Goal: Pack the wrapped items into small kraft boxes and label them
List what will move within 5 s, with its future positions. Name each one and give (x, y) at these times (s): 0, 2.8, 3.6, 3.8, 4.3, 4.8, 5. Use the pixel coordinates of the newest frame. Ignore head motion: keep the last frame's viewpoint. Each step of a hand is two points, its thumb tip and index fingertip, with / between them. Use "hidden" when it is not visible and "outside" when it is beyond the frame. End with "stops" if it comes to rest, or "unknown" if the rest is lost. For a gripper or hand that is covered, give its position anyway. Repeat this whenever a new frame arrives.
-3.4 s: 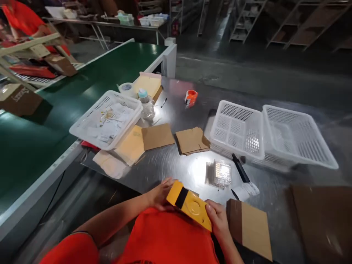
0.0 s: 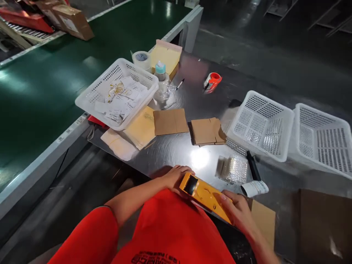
yellow tape dispenser: (206, 198) (216, 190) stops
small kraft box: (184, 187) (171, 177) (181, 180) (180, 182) (182, 183) (186, 181) (186, 181)
bubble-wrapped item: (237, 169) (237, 169) (177, 181) (179, 180) (178, 178) (177, 173) (177, 173)
left hand: (188, 200)/(195, 177) (155, 166)/(156, 160) (172, 168)/(172, 162) stops
right hand: (221, 196)/(228, 210) (237, 172)/(244, 172) (182, 187)/(177, 186) (187, 186)/(184, 178) (189, 188)/(183, 181) (185, 179)/(180, 176) (186, 179)/(180, 174)

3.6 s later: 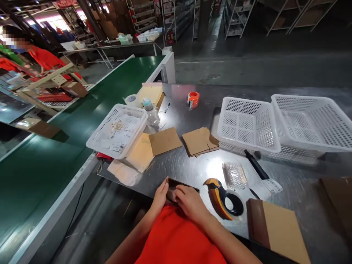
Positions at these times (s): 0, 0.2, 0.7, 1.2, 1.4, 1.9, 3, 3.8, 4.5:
yellow tape dispenser: (224, 200) (224, 200) (224, 200) (224, 200) (224, 200) (224, 200) (224, 200) (224, 200) (211, 202)
small kraft box: (177, 192) (178, 195) (179, 195) (184, 193) (183, 193) (183, 197) (181, 195) (179, 193) (187, 199)
bubble-wrapped item: (175, 194) (177, 193) (178, 192) (177, 188) (177, 187) (182, 191) hidden hidden hidden
left hand: (169, 182)/(170, 178) (170, 183)/(172, 179) (171, 183)/(173, 179) (172, 184)/(173, 179) (171, 184)/(171, 179) (173, 189)/(176, 179) (171, 206)/(177, 194) (168, 202)/(175, 192) (176, 208)/(182, 197)
right hand: (181, 200)/(176, 199) (186, 198)/(180, 190) (189, 200)/(184, 195) (185, 192)/(181, 190) (186, 191)/(181, 188) (196, 198)/(194, 188) (191, 193)/(189, 190) (184, 207)/(183, 193) (221, 214)/(217, 216)

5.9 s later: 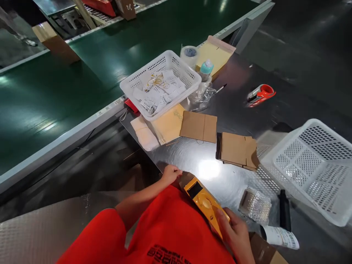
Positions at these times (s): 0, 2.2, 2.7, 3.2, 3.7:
yellow tape dispenser: (207, 205) (234, 242) (220, 219) (214, 204) (237, 206)
small kraft box: (187, 183) (199, 198) (185, 178) (188, 177) (198, 177)
left hand: (182, 171)/(181, 177) (185, 200)/(197, 179) (188, 199)/(198, 178) (189, 195)/(200, 180) (199, 187)/(214, 176)
right hand: (217, 210)/(219, 224) (242, 250)/(243, 259) (224, 225)/(226, 233) (213, 203)/(213, 206) (240, 204)/(242, 207)

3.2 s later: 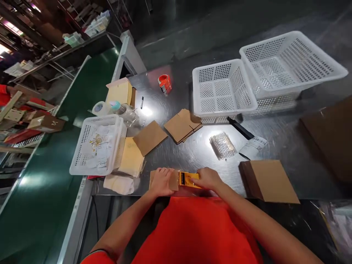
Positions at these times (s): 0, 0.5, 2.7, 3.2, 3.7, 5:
yellow tape dispenser: (190, 180) (181, 168) (298, 179) (295, 175) stops
small kraft box: (164, 180) (152, 178) (245, 178) stops
small kraft box: (150, 138) (150, 138) (150, 138) (158, 148) (168, 161) (185, 183)
left hand: (177, 191)/(176, 172) (163, 182)/(162, 166) (181, 144)/(180, 133) unknown
right hand: (192, 179)/(198, 179) (184, 166)/(193, 164) (279, 194)/(289, 187) unknown

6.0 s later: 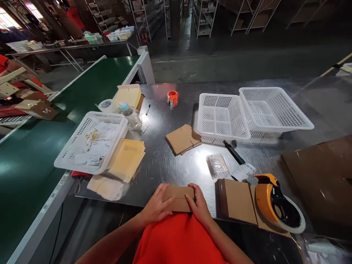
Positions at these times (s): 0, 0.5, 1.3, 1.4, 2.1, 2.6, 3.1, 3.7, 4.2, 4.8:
yellow tape dispenser: (277, 204) (277, 204) (224, 198) (210, 197) (183, 199) (180, 200) (184, 197) (179, 196) (181, 197) (177, 196)
small kraft box: (179, 199) (175, 196) (177, 198) (177, 197) (159, 196) (160, 196) (161, 193) (172, 189) (172, 192) (166, 194)
left hand: (171, 211)/(175, 197) (166, 209)/(173, 196) (166, 209)/(173, 196) (168, 210)/(174, 196) (153, 182)/(163, 187) (159, 182)/(158, 194) (145, 183)/(146, 189) (163, 185)/(166, 188) (162, 192)/(165, 187) (172, 213)/(170, 174)
right hand: (188, 194)/(187, 185) (180, 210)/(177, 198) unknown

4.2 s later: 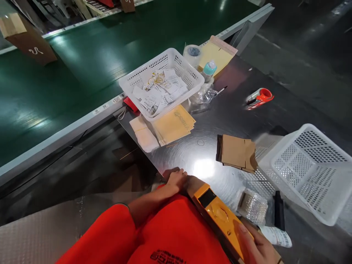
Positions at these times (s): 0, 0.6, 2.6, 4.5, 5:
yellow tape dispenser: (220, 218) (228, 222) (256, 221) outside outside
small kraft box: (191, 186) (195, 191) (221, 214) (200, 199) (201, 199)
bubble-wrapped item: (252, 206) (252, 206) (252, 206) (247, 209) (199, 192)
left hand: (184, 179)/(187, 176) (197, 217)/(210, 179) (207, 227)/(229, 204) (195, 180)/(191, 171) (196, 180)/(196, 175)
right hand: (239, 225)/(239, 241) (237, 220)/(237, 238) (243, 194)/(242, 202) (265, 223)/(261, 212) (212, 212)/(208, 203)

